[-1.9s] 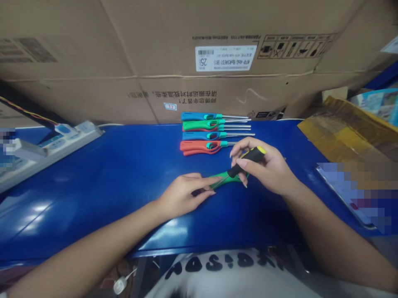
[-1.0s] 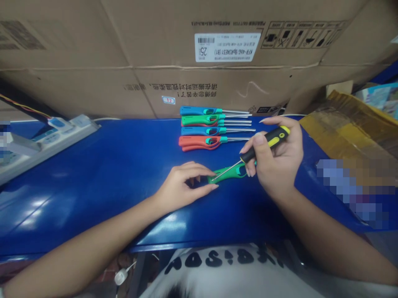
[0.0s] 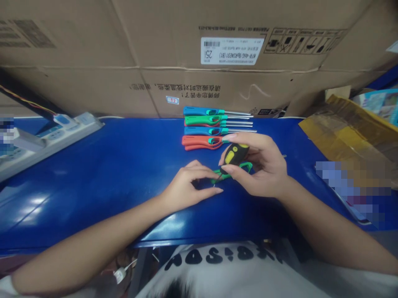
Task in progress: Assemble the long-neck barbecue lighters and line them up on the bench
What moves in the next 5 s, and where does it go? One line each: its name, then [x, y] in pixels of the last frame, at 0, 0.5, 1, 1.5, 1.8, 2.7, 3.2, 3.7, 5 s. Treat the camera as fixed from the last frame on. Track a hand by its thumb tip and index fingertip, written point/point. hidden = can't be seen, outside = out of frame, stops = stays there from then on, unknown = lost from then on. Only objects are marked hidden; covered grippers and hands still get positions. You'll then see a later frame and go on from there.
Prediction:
black and yellow screwdriver: [233, 157] [239, 150] [234, 156] [232, 155] [227, 149] [236, 156] [224, 154] [230, 155] [231, 153]
left hand: [222, 192]/[222, 180] [216, 185]/[222, 169] [216, 184]/[222, 170] [216, 184]/[222, 171] [216, 184]/[220, 172] stops
right hand: [224, 169]/[227, 138] [229, 159]/[241, 131] [225, 166]/[234, 140] [224, 166]/[231, 141] [223, 162]/[220, 133] [224, 154]/[223, 142] [227, 155]/[213, 136] [221, 159]/[213, 141] [221, 160]/[216, 141]

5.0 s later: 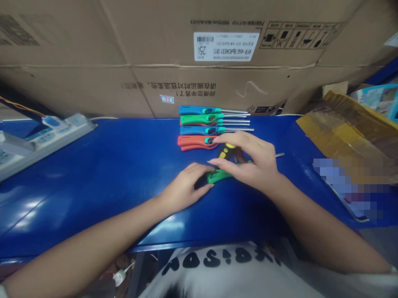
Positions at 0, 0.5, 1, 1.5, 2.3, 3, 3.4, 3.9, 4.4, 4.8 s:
black and yellow screwdriver: [226, 154] [220, 153] [221, 157] [222, 157] [219, 157] [219, 161] [218, 159] [216, 166] [220, 162] [220, 163]
right hand: [216, 161]/[211, 141] [225, 153]/[207, 140] [217, 163]/[209, 149] [227, 156]/[208, 142] [219, 162]/[204, 144] [226, 162]/[205, 153] [221, 164]/[204, 151] [215, 170]/[202, 156] [214, 166]/[205, 156] [212, 165]/[208, 159]

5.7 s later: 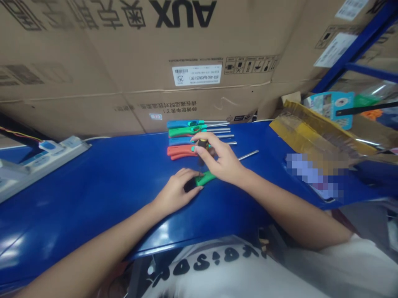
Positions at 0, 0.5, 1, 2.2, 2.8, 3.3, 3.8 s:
black and yellow screwdriver: [203, 150] [266, 117] hidden [258, 138] [258, 138] [258, 138] [257, 118]
green long-neck lighter: [208, 177] [205, 170] [206, 168] hidden hidden hidden hidden
red long-neck lighter: [184, 150] [184, 150] [184, 150] [195, 164] [198, 184] [202, 192] [204, 189]
red long-neck lighter: [183, 156] [183, 156] [183, 156] hidden [198, 171] [195, 181] [201, 179]
blue long-neck lighter: [184, 141] [184, 141] [184, 141] hidden [205, 158] [203, 167] [203, 168]
green long-neck lighter: [186, 131] [186, 131] [186, 131] [196, 142] [198, 148] [203, 157] [196, 157]
left hand: [201, 186]/[203, 179] [191, 179]/[195, 166] [190, 174]/[198, 165] [202, 145]/[194, 126] [204, 154]/[194, 137] [202, 151]/[192, 136] [207, 189]/[206, 167]
right hand: [196, 150]/[192, 144] [255, 116]/[254, 119] [254, 143]/[243, 139] [201, 138]/[200, 125] [203, 144]/[203, 132] [201, 145]/[199, 132] [242, 134]/[245, 127]

